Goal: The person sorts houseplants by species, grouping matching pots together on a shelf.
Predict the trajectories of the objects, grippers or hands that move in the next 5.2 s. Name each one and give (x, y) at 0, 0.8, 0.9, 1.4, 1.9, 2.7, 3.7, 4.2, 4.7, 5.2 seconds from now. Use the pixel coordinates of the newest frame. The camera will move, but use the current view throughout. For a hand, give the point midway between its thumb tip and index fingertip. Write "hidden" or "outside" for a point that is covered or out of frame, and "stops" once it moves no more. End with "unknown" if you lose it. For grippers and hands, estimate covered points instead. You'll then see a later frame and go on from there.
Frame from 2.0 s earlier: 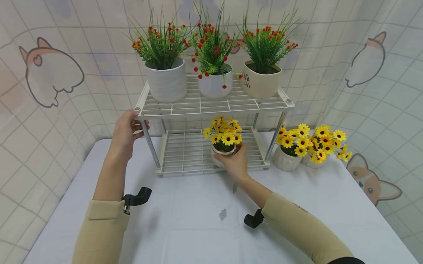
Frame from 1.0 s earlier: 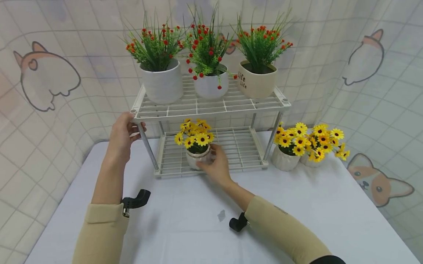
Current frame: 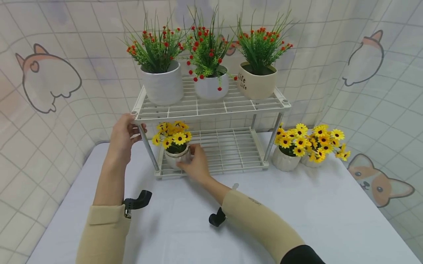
yellow flowers in ribbed white pot: (288, 150) (288, 150) (288, 150) (288, 150) (288, 150) (288, 149) (288, 150) (287, 153) (288, 161) (248, 159)
right hand: (183, 154) (196, 166) (202, 170) (252, 166) (290, 161) (286, 150) (286, 150) (284, 153) (281, 160) (244, 158)

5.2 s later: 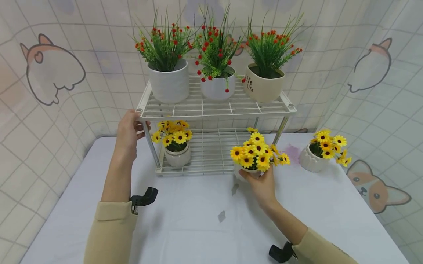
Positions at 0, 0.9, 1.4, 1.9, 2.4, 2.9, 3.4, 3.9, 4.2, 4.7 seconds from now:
yellow flowers in ribbed white pot: (251, 161) (220, 147) (213, 144) stops
right hand: (247, 160) (217, 148) (213, 146) (217, 150) (224, 159) (270, 162) (308, 159) (315, 152) (316, 150) (315, 153)

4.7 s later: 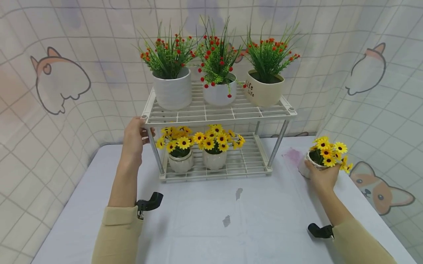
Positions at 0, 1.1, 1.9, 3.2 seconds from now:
yellow flowers in scalloped white pot: (319, 160) (281, 166) (255, 158) (251, 149)
right hand: (316, 156) (275, 163) (252, 153) (252, 156)

